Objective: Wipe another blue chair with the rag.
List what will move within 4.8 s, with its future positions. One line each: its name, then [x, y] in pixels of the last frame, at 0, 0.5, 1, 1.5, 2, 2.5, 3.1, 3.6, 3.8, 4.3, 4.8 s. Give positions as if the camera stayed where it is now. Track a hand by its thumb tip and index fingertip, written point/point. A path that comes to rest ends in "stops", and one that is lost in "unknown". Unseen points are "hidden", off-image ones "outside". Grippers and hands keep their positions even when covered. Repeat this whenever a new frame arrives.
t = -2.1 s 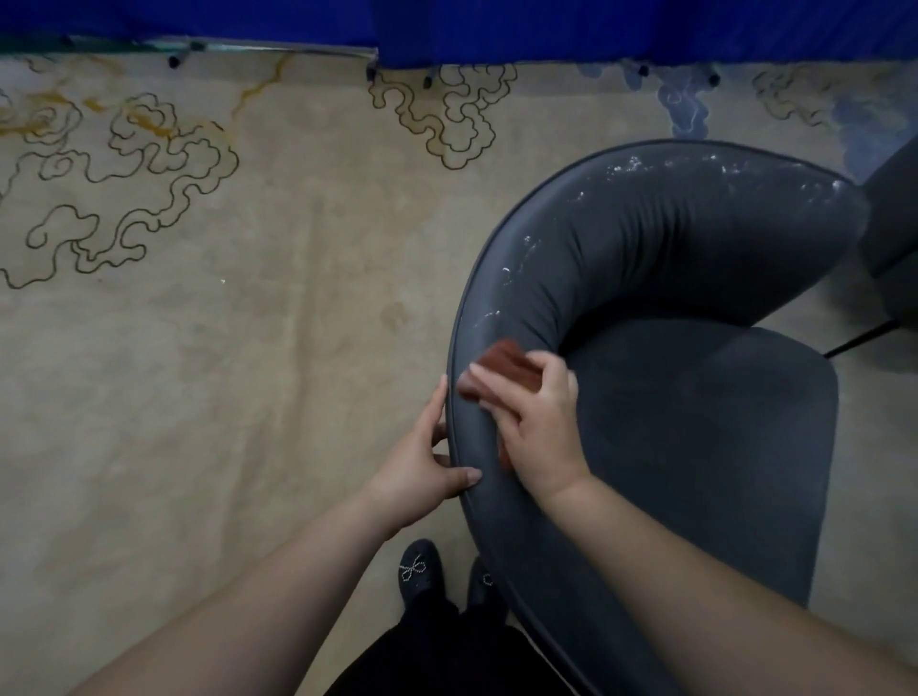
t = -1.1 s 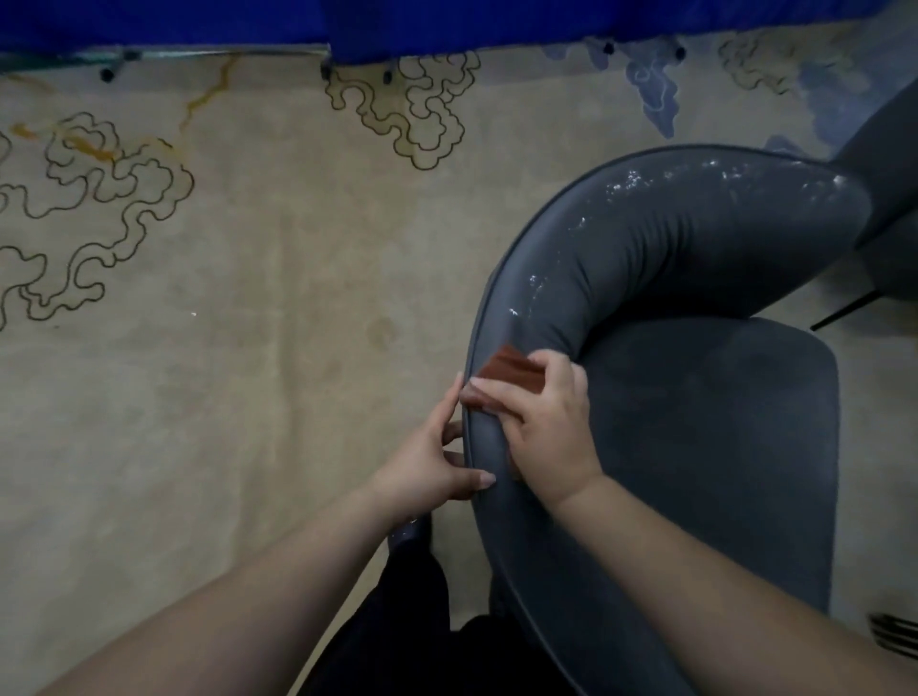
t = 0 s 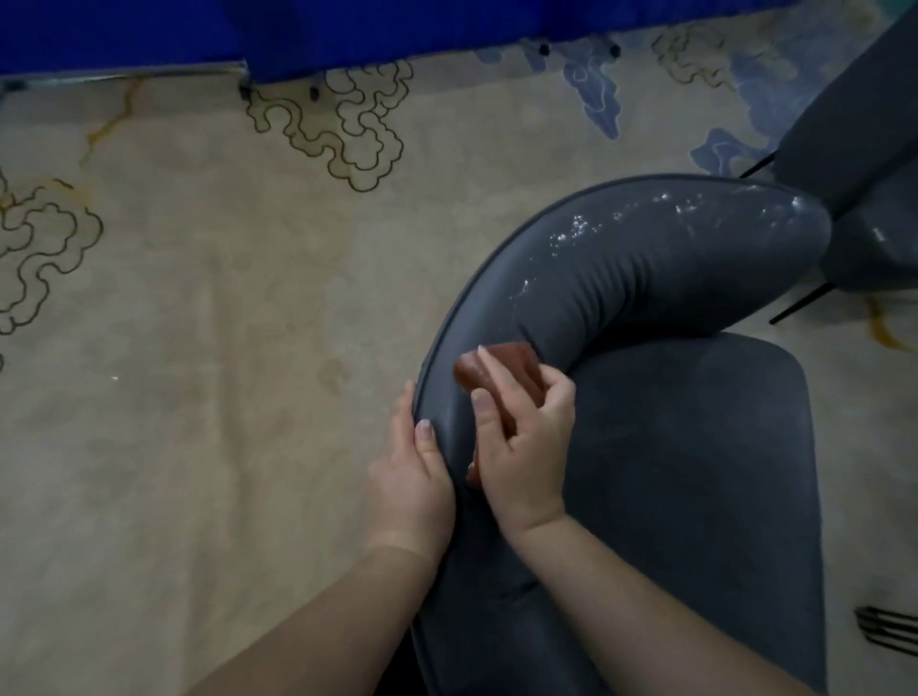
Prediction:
brown rag: [502, 377] [490, 380] [506, 352] [518, 384] [534, 355] [541, 390] [555, 349] [565, 352] [572, 324] [543, 296] [557, 287]
left hand: [421, 420]/[408, 379] [423, 424]/[414, 377] [419, 420]/[413, 381] [416, 421]/[410, 381] [418, 423]/[411, 382] [415, 423]/[410, 384] [413, 423]/[405, 384] [419, 396]/[415, 358] [458, 289]/[461, 273] [488, 247]/[488, 278] [488, 246]/[489, 276]
right hand: [481, 384]/[484, 347] [465, 394]/[467, 356] [481, 366]/[486, 331] [487, 399]/[500, 359] [509, 360]/[523, 328] [518, 380]/[527, 367] [545, 333]/[550, 334] [560, 330]/[572, 313] [570, 305]/[579, 294] [517, 303]/[534, 274] [531, 291]/[543, 263]

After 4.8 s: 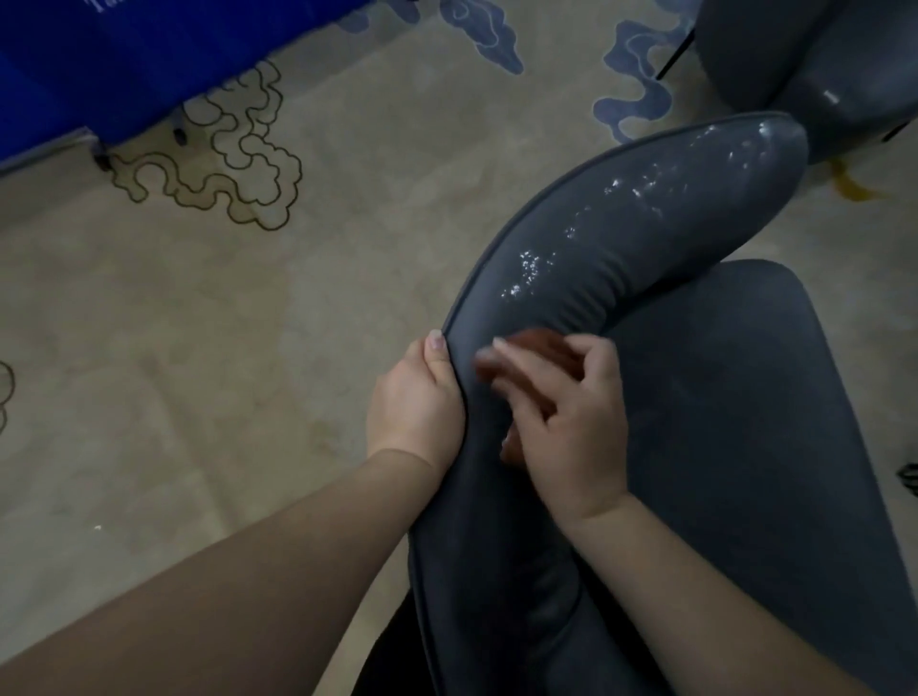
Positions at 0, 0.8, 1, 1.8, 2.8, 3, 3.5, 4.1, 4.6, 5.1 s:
brown rag: [531, 362] [536, 394] [569, 317] [544, 332] [569, 228] [543, 274] [555, 232] [594, 169] [592, 166] [621, 215]
left hand: [431, 330]/[445, 351] [431, 327]/[444, 358] [433, 329]/[441, 351] [480, 236]/[491, 270] [479, 241]/[496, 272] [479, 243]/[492, 277] [478, 243]/[496, 271] [480, 239]/[495, 275] [479, 244]/[491, 275] [505, 215]/[516, 244]
right hand: [501, 375]/[504, 337] [511, 400]/[517, 363] [548, 312]/[562, 280] [511, 340]/[525, 310] [538, 227]/[552, 207] [510, 281]/[521, 253] [518, 238]/[528, 215] [571, 156]/[584, 148] [564, 159]/[577, 152] [601, 205]/[621, 187]

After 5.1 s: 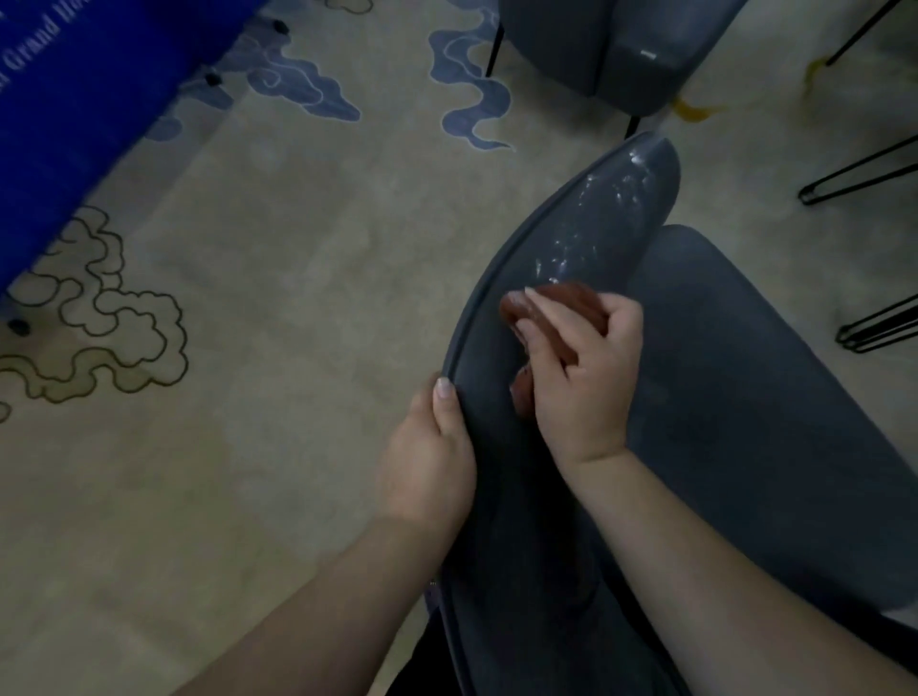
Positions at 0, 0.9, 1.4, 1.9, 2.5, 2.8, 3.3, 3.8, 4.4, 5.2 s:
brown rag: [552, 321] [609, 231] [592, 227] [565, 283] [579, 224] [561, 234] [630, 172] [607, 175] [591, 195] [618, 214]
left hand: [438, 377]/[457, 379] [481, 266]/[478, 291] [480, 263]/[478, 291] [482, 263]/[478, 287] [483, 263]/[481, 290] [482, 263]/[479, 288] [487, 264]/[482, 291] stops
right hand: [528, 319]/[539, 292] [597, 225]/[607, 197] [573, 220]/[582, 194] [541, 288]/[544, 252] [554, 228]/[559, 190] [538, 241]/[538, 209] [617, 155]/[622, 135] [579, 180]/[584, 154] [570, 200]/[570, 176] [598, 211]/[600, 179]

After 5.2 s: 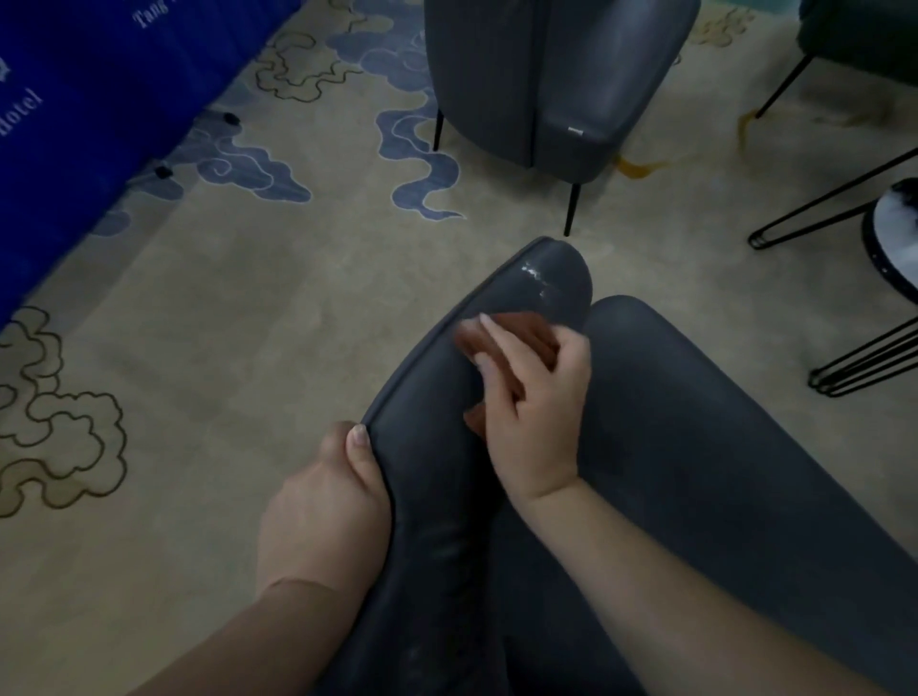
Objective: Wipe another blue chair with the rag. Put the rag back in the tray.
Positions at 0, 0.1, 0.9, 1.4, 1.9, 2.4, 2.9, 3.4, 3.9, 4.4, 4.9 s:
brown rag: [508, 350] [555, 334] [513, 312] [458, 389] [560, 280] [489, 437] [463, 546] [531, 688] outside [69, 538] [281, 276]
left hand: [355, 426]/[365, 449] [353, 426]/[364, 449] [353, 427]/[362, 447] [352, 423]/[363, 446] [349, 425]/[359, 447] [351, 424]/[358, 454] [350, 422]/[353, 450] [348, 509]/[331, 471] outside/[139, 617] outside [58, 266]/[106, 226]
right hand: [485, 348]/[485, 312] [544, 319]/[556, 286] [482, 316]/[482, 284] [426, 404]/[425, 366] [532, 251]/[574, 237] [477, 432]/[487, 384] [437, 574]/[443, 499] [507, 671]/[511, 589] outside/[372, 642] [41, 496]/[85, 422] [262, 236]/[307, 210]

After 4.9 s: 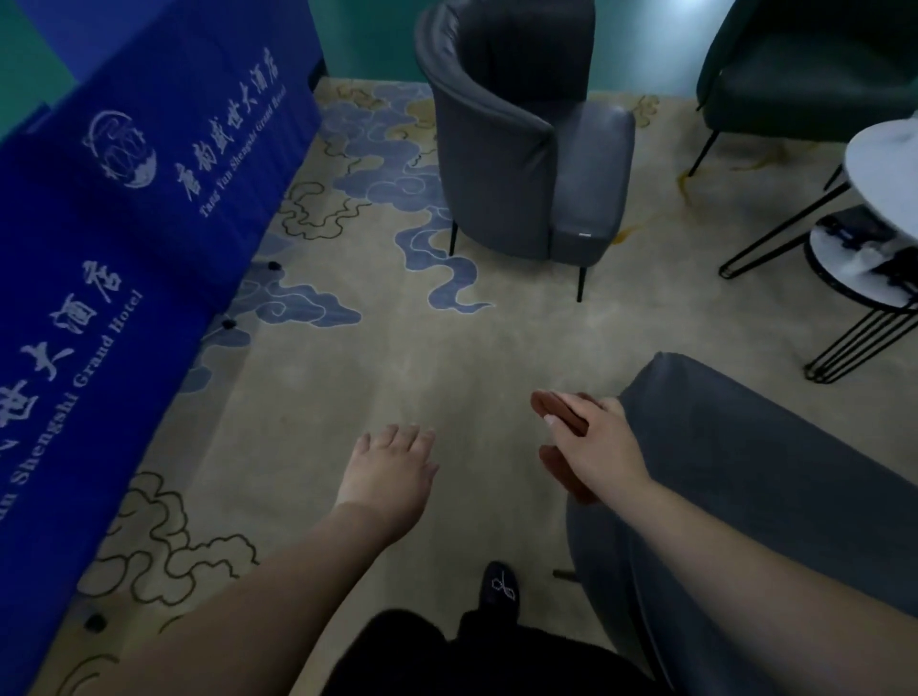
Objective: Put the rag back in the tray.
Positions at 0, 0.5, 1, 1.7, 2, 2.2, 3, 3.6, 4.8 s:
brown rag: [562, 432] [546, 319] [604, 244] [695, 168] [735, 147] [782, 149] outside outside outside
left hand: [433, 458]/[428, 423] [431, 310]/[437, 291] [510, 216]/[520, 205] [612, 130]/[625, 125] [665, 107]/[678, 109] [704, 108]/[716, 110] [862, 76]/[874, 80] outside outside
right hand: [552, 413]/[556, 387] [541, 297]/[554, 288] [605, 223]/[616, 222] [694, 151]/[717, 155] [738, 133]/[762, 138] [787, 134]/[811, 142] outside outside outside

